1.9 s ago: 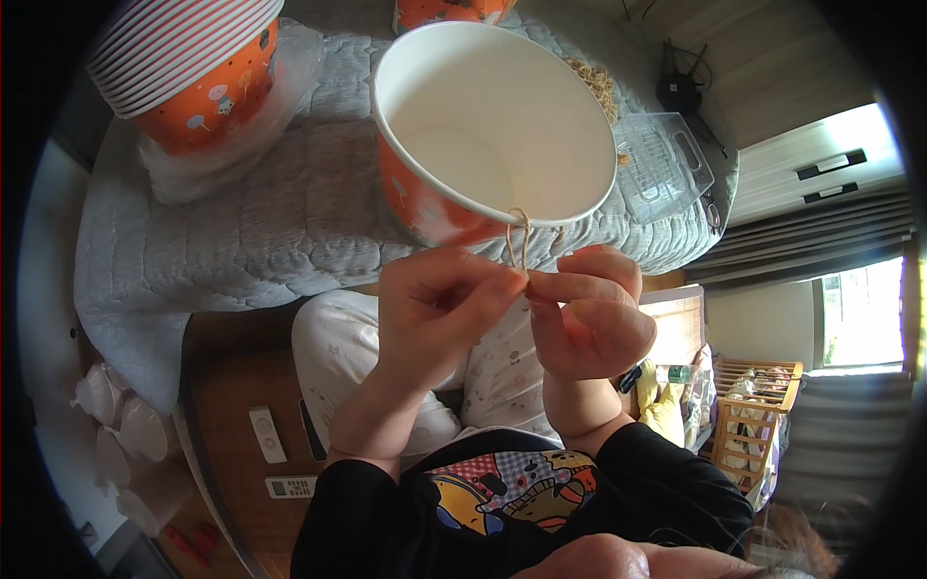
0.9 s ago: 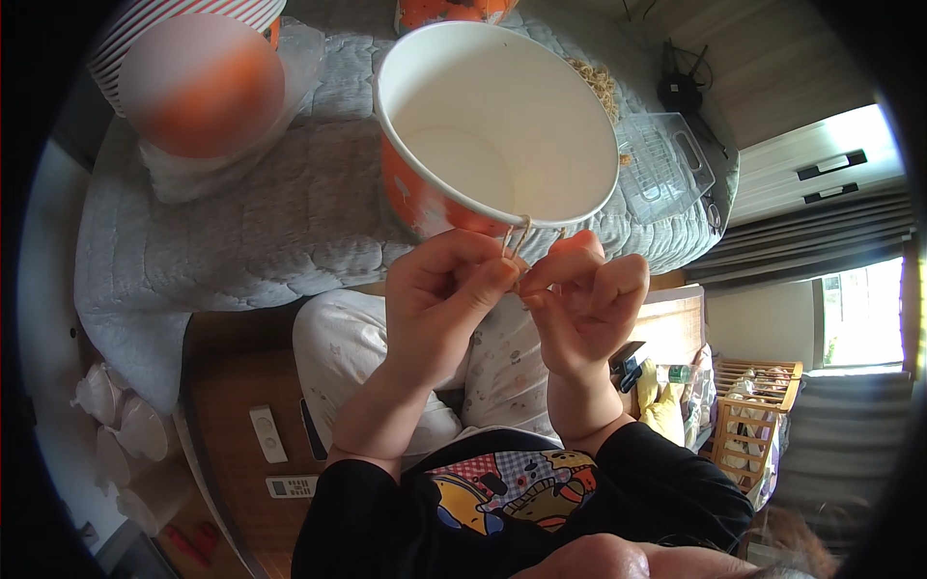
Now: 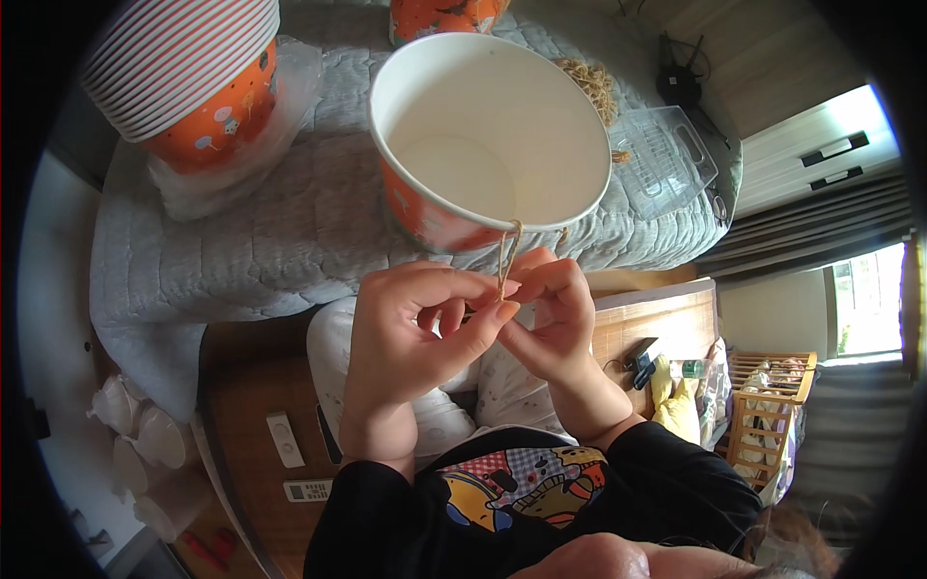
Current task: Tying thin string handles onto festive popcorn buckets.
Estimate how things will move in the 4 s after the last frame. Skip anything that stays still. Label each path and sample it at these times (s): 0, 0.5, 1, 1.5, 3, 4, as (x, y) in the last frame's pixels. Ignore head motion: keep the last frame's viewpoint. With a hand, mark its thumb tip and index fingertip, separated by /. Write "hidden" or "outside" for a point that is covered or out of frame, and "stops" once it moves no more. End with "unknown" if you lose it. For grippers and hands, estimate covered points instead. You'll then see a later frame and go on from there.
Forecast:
thin twine string: (507, 261) (503, 263) (498, 260) (480, 290) (492, 306) (509, 251)
left hand: (503, 305)/(502, 292) (498, 303)/(503, 294) (489, 287)/(494, 278) (473, 262)/(484, 241) (493, 253)/(490, 250) (494, 253)/(480, 251)
right hand: (480, 314)/(518, 294) (488, 315)/(527, 302) (489, 333)/(528, 331) (473, 352)/(508, 358) (490, 349)/(516, 355) (482, 350)/(505, 353)

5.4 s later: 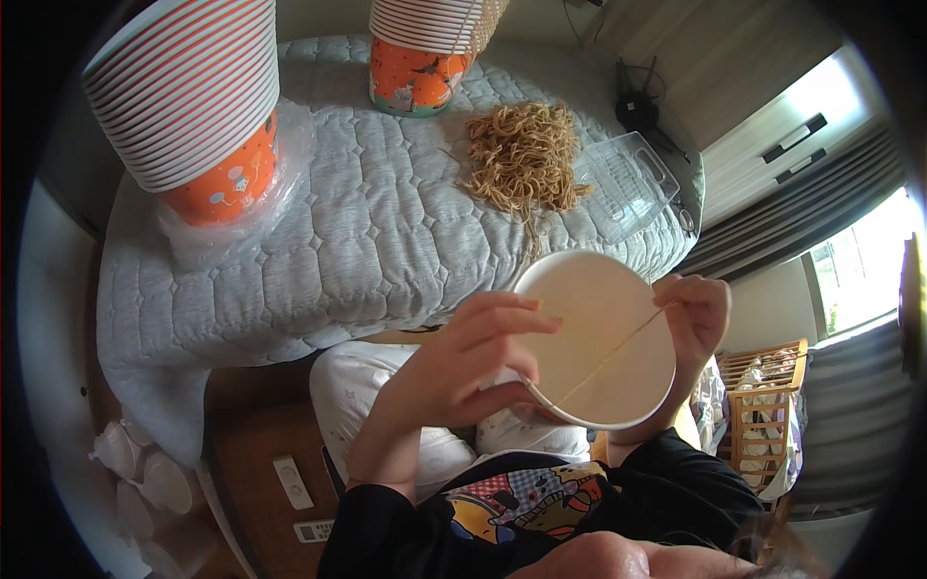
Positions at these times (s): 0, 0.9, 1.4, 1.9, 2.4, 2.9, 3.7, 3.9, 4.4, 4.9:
orange paper popcorn bucket: (594, 340) (539, 229) (458, 212) stops
thin twine string: (616, 350) (561, 246) (471, 249) (519, 236) (523, 221) (536, 207) (542, 197) stops
left hand: (537, 398)/(527, 374) (459, 346)/(465, 345) (477, 346)/(479, 361) (539, 357)/(548, 326) (518, 339)/(527, 331) (493, 337)/(504, 347) (510, 334)/(520, 340) (516, 340)/(524, 344) (540, 365)/(541, 357) (529, 355)/(524, 350)
right hand: (669, 300)/(680, 294) (575, 313)/(606, 308) (502, 354)/(531, 310) (557, 375)/(606, 368) (558, 321)/(589, 299) (559, 305)/(580, 274) (534, 335)/(557, 291) (532, 338)/(566, 283) (543, 362)/(588, 269) (535, 348)/(584, 262)

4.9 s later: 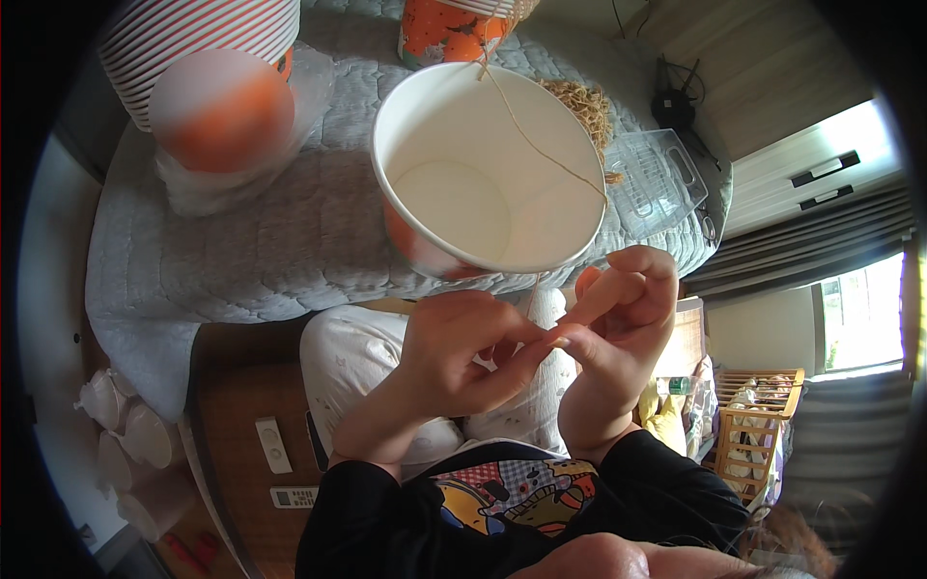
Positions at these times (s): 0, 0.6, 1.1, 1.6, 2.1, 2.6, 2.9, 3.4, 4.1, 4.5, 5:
left hand: (542, 346)/(537, 340) (514, 315)/(504, 318) (512, 306)/(497, 311) (511, 293)/(496, 292) (502, 284)/(491, 277) (495, 312)/(506, 285) (480, 287)/(482, 268) (473, 265)/(474, 248) (490, 279)/(480, 260) (496, 287)/(485, 260) (500, 302)/(493, 257)
right hand: (553, 341)/(617, 254) (591, 294)/(651, 237) (546, 278)/(560, 245) (538, 281)/(534, 244) (528, 280)/(509, 240) (512, 351)/(536, 353) (506, 323)/(526, 319) (501, 265)/(531, 261) (511, 298)/(589, 287) (508, 297)/(580, 296) (502, 296)/(515, 283)

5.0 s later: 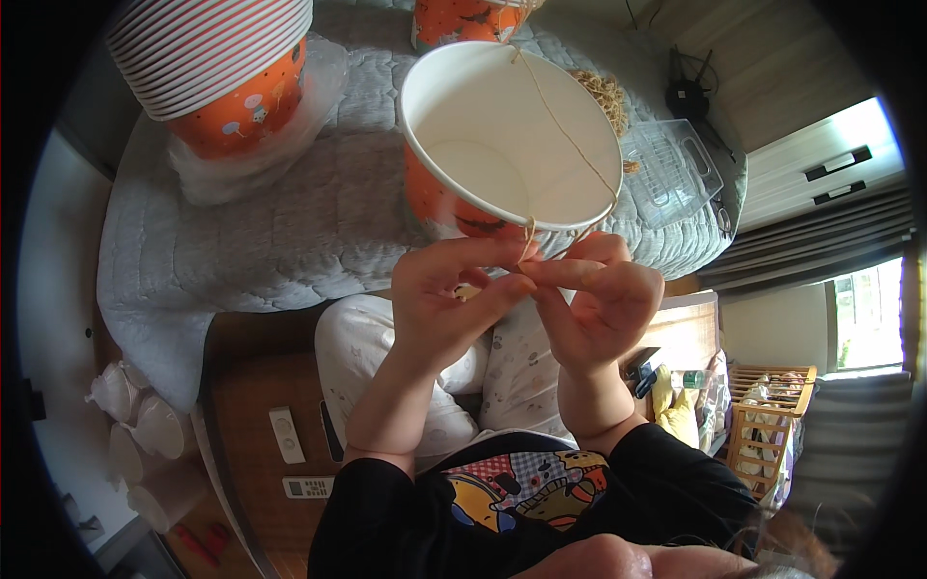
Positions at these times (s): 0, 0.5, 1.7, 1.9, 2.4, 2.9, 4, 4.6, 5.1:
thin twine string: (597, 174) (592, 184) (568, 174) (569, 174) (569, 176) (564, 173) (567, 175) (570, 178) (574, 182)
left hand: (519, 287)/(512, 242) (515, 275)/(510, 249) (496, 263)/(493, 252) (496, 266)/(493, 251) (494, 269)/(490, 252) (484, 276)/(488, 258) (490, 272)/(492, 255) (489, 271)/(489, 259) (487, 273)/(491, 267)
right hand: (520, 282)/(534, 268) (532, 269)/(575, 283) (510, 270)/(547, 253) (506, 269)/(549, 253) (502, 277)/(541, 263) (504, 268)/(532, 248) (512, 267)/(552, 281) (512, 266)/(559, 279) (508, 275)/(550, 286)

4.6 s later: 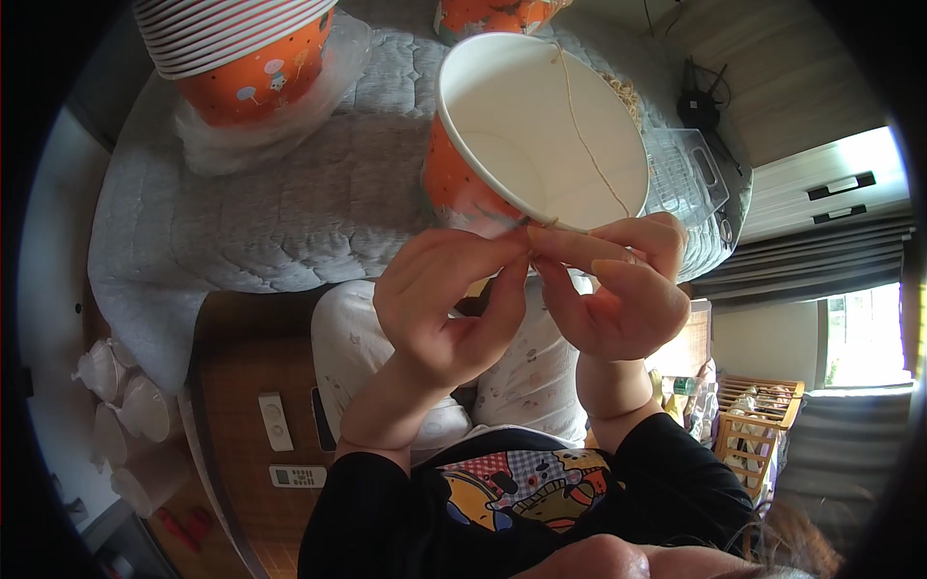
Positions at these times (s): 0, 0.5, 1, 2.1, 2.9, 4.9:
thin twine string: (601, 175) (606, 179) (606, 182) (613, 183) (625, 183) (610, 192)
left hand: (510, 262)/(513, 250) (509, 264)/(515, 258) (511, 262)/(519, 254) (523, 265)/(527, 257) (526, 258)/(542, 245) (513, 246)/(532, 258)
right hand: (534, 258)/(585, 275) (530, 267)/(577, 281) (545, 267)/(566, 281) (550, 263)/(577, 251) (547, 268)/(580, 257) (465, 496)/(458, 481)

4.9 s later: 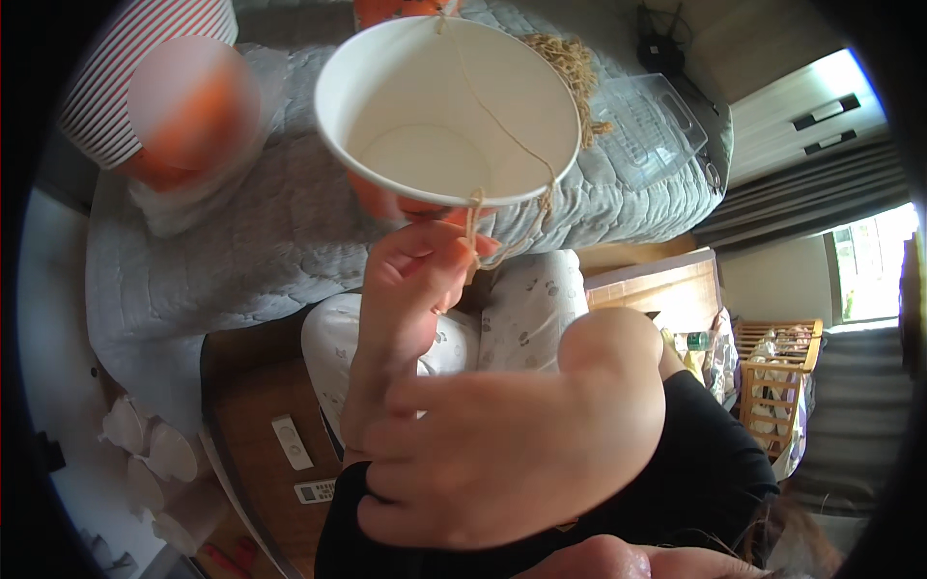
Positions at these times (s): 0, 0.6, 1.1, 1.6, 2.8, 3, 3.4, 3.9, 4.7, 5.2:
thin twine string: (542, 162) (548, 160) (538, 162) (536, 165) (418, 230) (458, 190) (440, 236) (529, 167) (518, 163) (518, 162)
left hand: (443, 244)/(472, 250) (411, 227)/(479, 227) (417, 236)/(475, 232) (419, 241)/(466, 231) (399, 224)/(420, 264) (392, 225)/(437, 240) (405, 238)/(444, 237) (456, 258)/(475, 247) (475, 261)/(494, 251) (477, 259)/(495, 250)
right hand: (432, 506)/(422, 492) (525, 511)/(480, 503) (558, 516)/(510, 508) (568, 438)/(542, 431) (597, 492)/(589, 498) (588, 496)/(579, 502) (621, 484)/(625, 494) (569, 360)/(568, 350) (502, 276)/(526, 278) (488, 275)/(535, 273)

